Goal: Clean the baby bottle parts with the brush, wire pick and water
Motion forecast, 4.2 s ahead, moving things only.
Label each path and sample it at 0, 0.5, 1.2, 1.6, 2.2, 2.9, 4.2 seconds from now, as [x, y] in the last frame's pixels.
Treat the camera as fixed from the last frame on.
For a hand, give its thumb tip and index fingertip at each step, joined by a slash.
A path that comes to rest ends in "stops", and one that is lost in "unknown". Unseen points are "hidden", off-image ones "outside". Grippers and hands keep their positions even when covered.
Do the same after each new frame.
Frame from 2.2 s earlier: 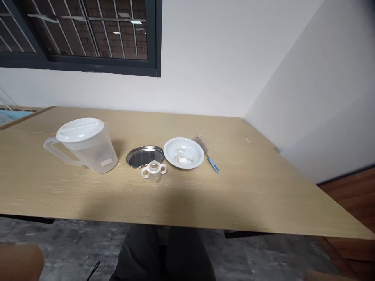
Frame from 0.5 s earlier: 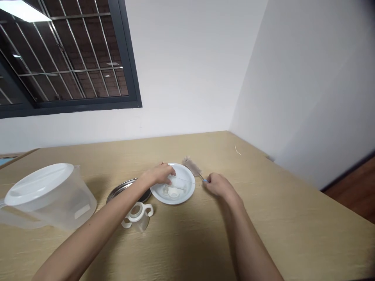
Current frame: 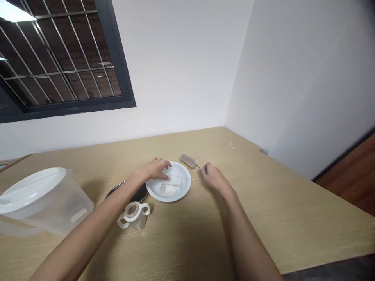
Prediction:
bottle brush with blue handle: [196, 165] [185, 150] [160, 167] [149, 173] [148, 178] [154, 172] [145, 178]
clear baby bottle cap: [166, 169] [136, 168] [127, 178] [125, 176] [126, 177] [119, 172] [120, 172]
left hand: [169, 179]/[171, 168] [133, 169]/[132, 156] [127, 184]/[124, 173] [127, 182]/[122, 174] [127, 182]/[124, 176] [117, 178]/[118, 169] [116, 177]/[121, 173]
right hand: [201, 170]/[203, 172] [194, 161]/[195, 158] [174, 172]/[175, 175] [163, 185]/[160, 181] [161, 187]/[160, 187] [164, 183]/[163, 181] [158, 188]/[155, 189]

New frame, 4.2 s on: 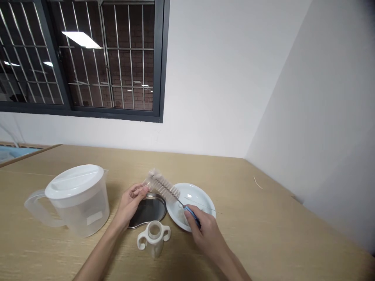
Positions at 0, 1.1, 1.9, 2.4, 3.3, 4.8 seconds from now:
left hand: [148, 188]/[148, 185] [146, 185]/[153, 190] [153, 194]/[146, 183] [152, 195]/[144, 184] [147, 188]/[144, 180] [150, 194]/[146, 182]

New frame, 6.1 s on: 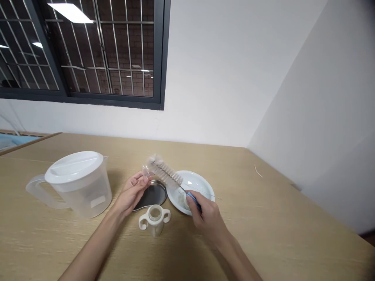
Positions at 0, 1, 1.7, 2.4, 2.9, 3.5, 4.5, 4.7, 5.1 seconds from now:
left hand: [148, 178]/[151, 171] [149, 178]/[146, 169] [154, 182]/[144, 170] [153, 182]/[140, 168] [153, 182]/[143, 168] [152, 181]/[142, 167] [152, 182]/[142, 167] [151, 181]/[141, 166] [150, 179]/[139, 166]

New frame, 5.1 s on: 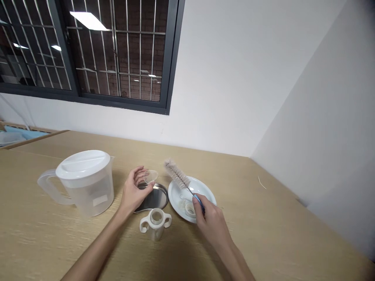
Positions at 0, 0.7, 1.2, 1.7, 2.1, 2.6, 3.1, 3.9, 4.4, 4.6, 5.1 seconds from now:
bottle brush with blue handle: [186, 185] [186, 186] [186, 191] [184, 198] [181, 201] [180, 197] [179, 198] [177, 196] [179, 192] [178, 192] [177, 195]
clear baby bottle cap: [150, 177] [146, 180] [150, 184] [150, 187] [154, 193] [153, 190] [153, 190] [150, 187] stops
left hand: [153, 182]/[144, 168] [153, 184]/[147, 171] [154, 192]/[150, 178] [155, 197]/[151, 175] [158, 207]/[157, 179] [158, 202]/[155, 178] [158, 201]/[156, 178] [156, 197]/[154, 177] [152, 192]/[148, 172] [151, 192]/[148, 171] [153, 195]/[150, 174]
right hand: [195, 200]/[192, 195] [198, 199]/[194, 199] [202, 199]/[198, 206] [200, 204]/[195, 206] [197, 206]/[192, 209] [195, 203]/[194, 202] [194, 204]/[194, 208] [193, 205]/[190, 197] [205, 200]/[202, 193] [204, 201]/[202, 195] [202, 196]/[202, 211]

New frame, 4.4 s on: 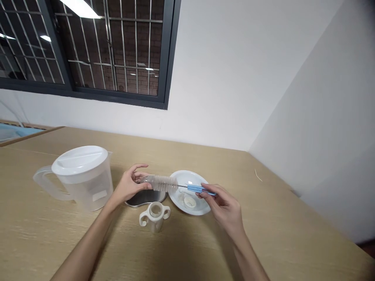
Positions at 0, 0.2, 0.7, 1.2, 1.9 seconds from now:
right hand: [204, 193]/[201, 186] [203, 194]/[200, 188] [201, 190]/[200, 204] [199, 193]/[198, 193] [197, 194]/[198, 192]

